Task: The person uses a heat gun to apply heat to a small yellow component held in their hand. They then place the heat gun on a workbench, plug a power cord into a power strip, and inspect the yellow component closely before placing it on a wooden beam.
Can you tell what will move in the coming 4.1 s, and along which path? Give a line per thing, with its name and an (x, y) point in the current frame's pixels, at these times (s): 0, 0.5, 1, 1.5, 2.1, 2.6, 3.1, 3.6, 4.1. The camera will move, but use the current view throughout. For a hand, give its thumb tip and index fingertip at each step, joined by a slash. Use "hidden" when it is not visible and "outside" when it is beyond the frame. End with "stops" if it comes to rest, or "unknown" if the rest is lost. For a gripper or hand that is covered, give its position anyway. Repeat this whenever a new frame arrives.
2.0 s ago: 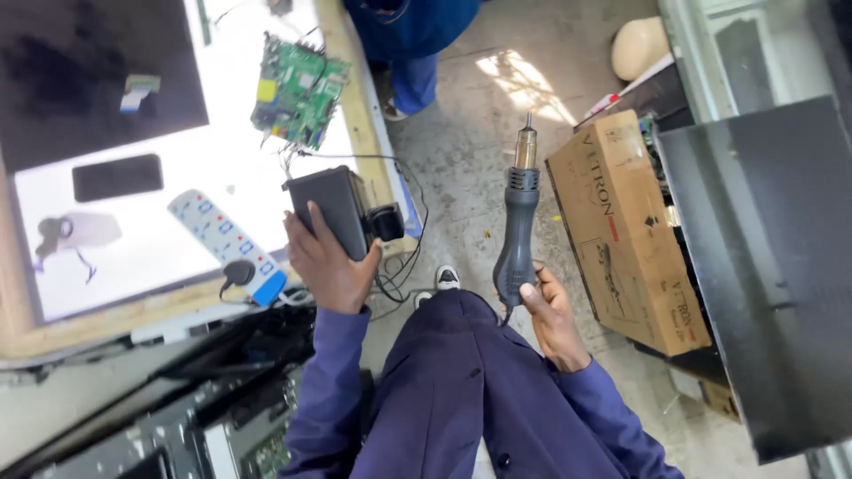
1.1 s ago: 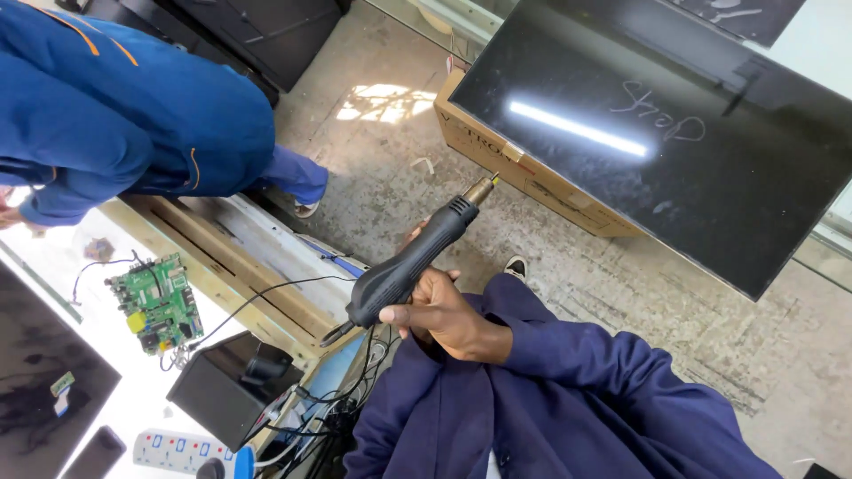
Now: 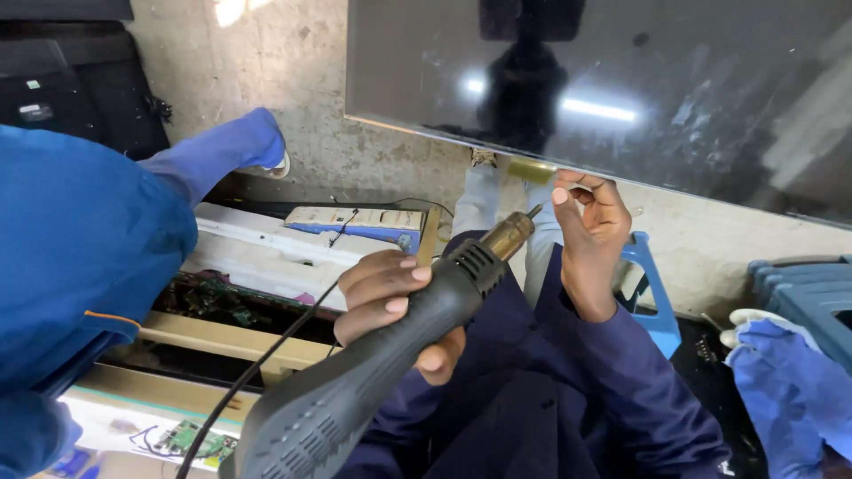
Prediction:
black heat gun with metal nozzle: (393, 353) (439, 297) (422, 277) (401, 323) (410, 323) (409, 319) (408, 308) (408, 305) (406, 300)
left hand: (438, 364)/(401, 305) (465, 311)/(429, 266) (445, 305)/(413, 261) (433, 328)/(415, 292) (448, 327)/(428, 291) (446, 322)/(424, 286) (447, 311)/(424, 278) (449, 307)/(424, 275) (449, 302)/(425, 269)
right hand: (559, 187)/(562, 179) (547, 184)/(550, 183) (588, 191)/(563, 197) (564, 197)/(514, 183) (580, 211)/(519, 189) (561, 216)/(502, 197) (555, 209)/(515, 192) (553, 210)/(513, 192) (560, 208)/(522, 194)

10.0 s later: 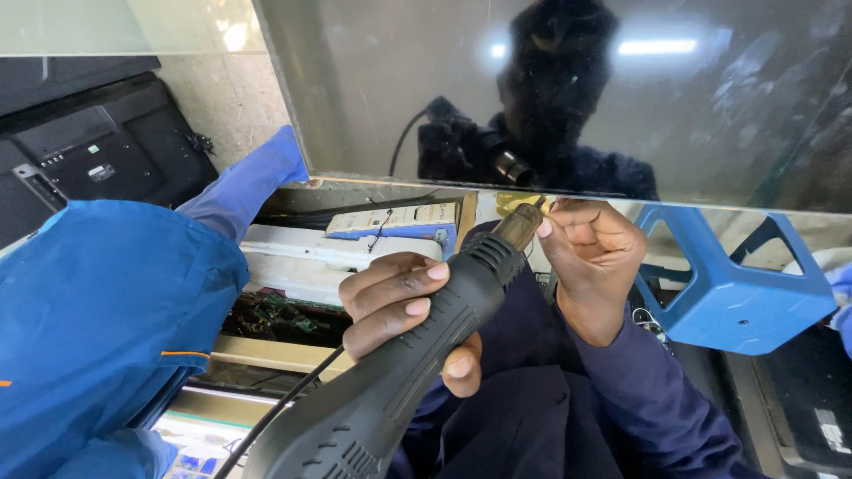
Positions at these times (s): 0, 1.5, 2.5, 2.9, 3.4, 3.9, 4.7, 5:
black heat gun with metal nozzle: (411, 351) (402, 352) (399, 352) (397, 351) (395, 349) (394, 345) (388, 347) (385, 348)
left hand: (453, 360)/(414, 308) (444, 358)/(404, 311) (440, 359)/(401, 308) (442, 357)/(401, 306) (438, 357)/(398, 307) (437, 354)/(398, 305) (429, 354)/(391, 306) (427, 353)/(387, 306)

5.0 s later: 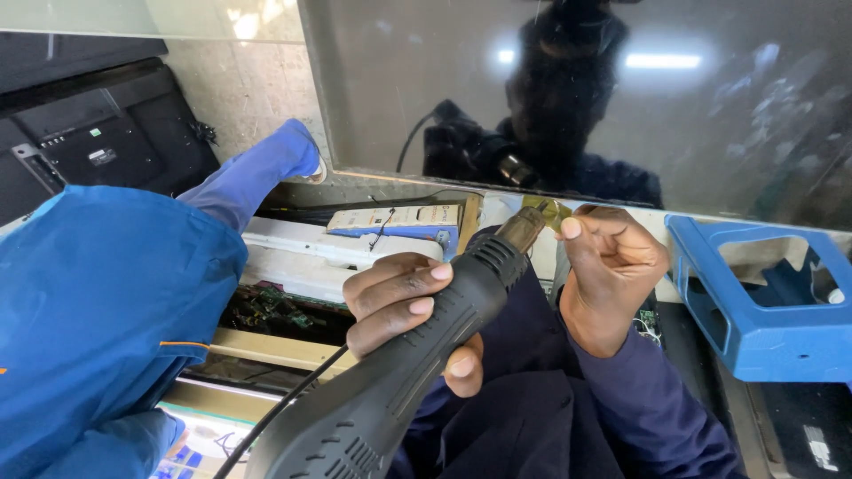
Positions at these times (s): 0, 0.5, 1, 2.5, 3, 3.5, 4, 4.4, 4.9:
black heat gun with metal nozzle: (414, 350) (409, 350) (404, 352) (390, 353) (385, 357) (386, 362) (364, 384) (313, 430) outside
small yellow flex film component: (550, 212) (549, 215) (549, 216) (543, 220) (541, 222) (542, 225) (576, 247) (593, 295) outside
left hand: (457, 356)/(417, 308) (453, 355)/(413, 308) (447, 358)/(408, 309) (435, 359)/(393, 309) (429, 363)/(388, 313) (429, 367)/(389, 318) (399, 396)/(365, 343) (322, 462)/(311, 398) outside
right hand: (567, 220)/(570, 224) (566, 221)/(569, 227) (564, 223)/(567, 229) (561, 230)/(563, 241) (561, 233)/(564, 246) (563, 235)/(566, 247) (600, 256)/(602, 273) (618, 301)/(617, 314) outside

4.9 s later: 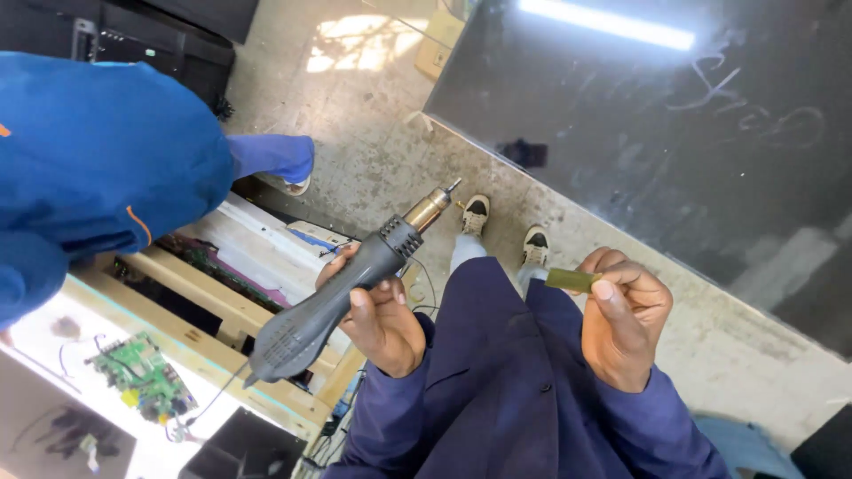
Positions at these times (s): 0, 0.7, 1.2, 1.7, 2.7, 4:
black heat gun with metal nozzle: (351, 283) (371, 406) outside outside (275, 461) (263, 470)
small yellow flex film component: (571, 281) outside outside outside outside outside
left hand: (358, 288)/(341, 266) (389, 405)/(356, 410) outside outside (270, 476)/(292, 466) (300, 465)/(305, 442)
right hand: (592, 285)/(594, 290) outside outside outside outside outside

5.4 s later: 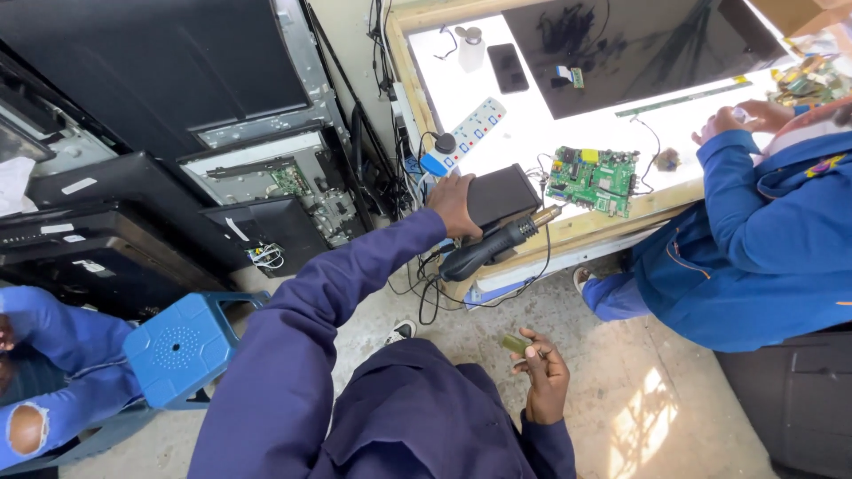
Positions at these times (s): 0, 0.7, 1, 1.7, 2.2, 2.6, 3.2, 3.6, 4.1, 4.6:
black heat gun with metal nozzle: (495, 243) (370, 199) (337, 126) (415, 15) outside outside outside stops
black hot air station box: (498, 198) (355, 152) (309, 86) outside outside outside outside stops
small yellow flex film component: (515, 345) (514, 340) (506, 318) (473, 274) (465, 268) (454, 236) (434, 224) (433, 221) (441, 168) (440, 142)
left hand: (481, 235)/(472, 177) (346, 199)/(318, 132) (315, 134)/(274, 81) (407, 25)/outside (425, 5)/outside (426, 6)/outside (398, 98)/(403, 75) (423, 166)/(446, 148) (427, 130)/(435, 137) (432, 116)/(429, 121)
right hand: (529, 348)/(525, 353) (527, 341)/(524, 346) (519, 318)/(515, 324) (485, 281)/(483, 279) (474, 275)/(474, 274) (460, 241)/(459, 246) (443, 228)/(441, 231) (443, 225)/(440, 228) (451, 172)/(444, 178) (451, 164)/(447, 168)

